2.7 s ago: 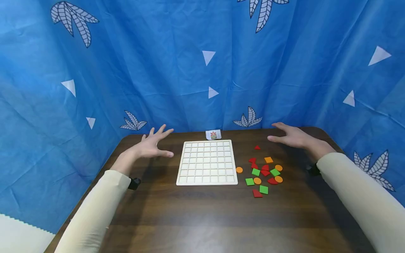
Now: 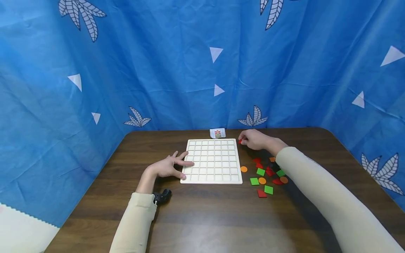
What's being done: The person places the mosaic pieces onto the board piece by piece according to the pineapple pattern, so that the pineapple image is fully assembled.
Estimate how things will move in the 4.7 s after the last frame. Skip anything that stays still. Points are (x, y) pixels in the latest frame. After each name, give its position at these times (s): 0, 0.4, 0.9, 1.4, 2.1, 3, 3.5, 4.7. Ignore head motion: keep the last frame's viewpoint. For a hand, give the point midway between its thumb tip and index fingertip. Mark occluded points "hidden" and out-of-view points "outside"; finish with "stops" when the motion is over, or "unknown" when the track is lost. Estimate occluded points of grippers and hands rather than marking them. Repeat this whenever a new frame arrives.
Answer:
red triangle mosaic piece: (241, 142) (225, 143) (212, 145) (209, 148) stops
right hand: (240, 142) (225, 143) (213, 145) (211, 148) (212, 146) (243, 152) (264, 156) (268, 166)

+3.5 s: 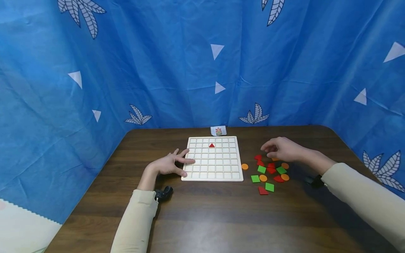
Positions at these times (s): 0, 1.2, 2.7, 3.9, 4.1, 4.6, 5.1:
red quarter-circle mosaic piece: (271, 165) (270, 164) (268, 162) (216, 143) (210, 144) (205, 148) (204, 149)
right hand: (265, 154) (270, 164) (270, 163) (218, 145) (211, 147) (205, 150) (206, 151)

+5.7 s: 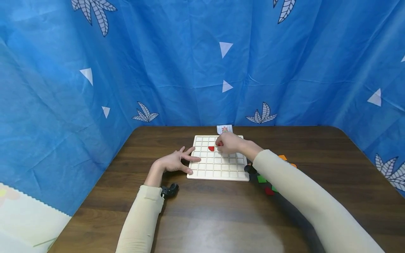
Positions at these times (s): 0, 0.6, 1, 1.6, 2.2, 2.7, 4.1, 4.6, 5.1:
orange square mosaic piece: (282, 157) (282, 157) (282, 157) (282, 157) (282, 157) (279, 156) (227, 147) (219, 146) (217, 148)
right hand: (217, 148) (237, 147) (256, 149) (274, 155) (284, 158) (282, 157) (228, 149) (220, 147) (218, 148)

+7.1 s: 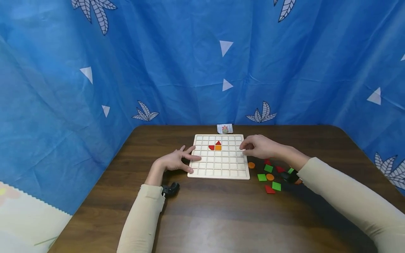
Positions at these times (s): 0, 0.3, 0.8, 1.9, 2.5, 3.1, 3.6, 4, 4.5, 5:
red quarter-circle mosaic piece: (280, 169) (280, 169) (280, 169) (276, 166) (276, 167) (280, 165) (279, 165) (279, 164) (276, 158) (250, 147)
right hand: (242, 153) (257, 156) (273, 164) (276, 169) (279, 167) (280, 164) (281, 166) (277, 168) (274, 162) (250, 150)

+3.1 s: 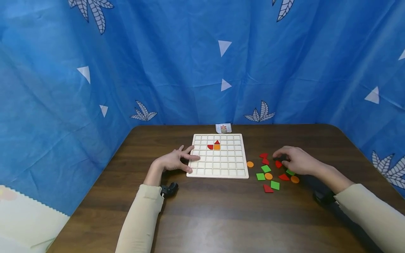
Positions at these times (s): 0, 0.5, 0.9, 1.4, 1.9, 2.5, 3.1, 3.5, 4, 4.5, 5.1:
red quarter-circle mosaic piece: (278, 164) (277, 164) (278, 164) (274, 157) (249, 146) (229, 141) (223, 145) stops
right hand: (278, 163) (279, 165) (276, 167) (273, 161) (249, 149) (227, 145) (222, 149) (222, 149) (231, 148) (253, 152) (265, 158)

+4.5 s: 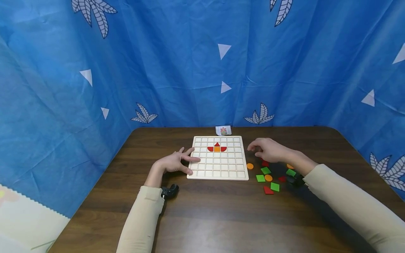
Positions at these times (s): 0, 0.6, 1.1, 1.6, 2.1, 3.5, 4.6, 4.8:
red quarter-circle mosaic piece: hidden (263, 158) (263, 158) (262, 155) (245, 151) (210, 154) stops
right hand: (253, 154) (265, 159) (264, 161) (263, 156) (245, 153) (211, 156) (214, 154) (222, 152)

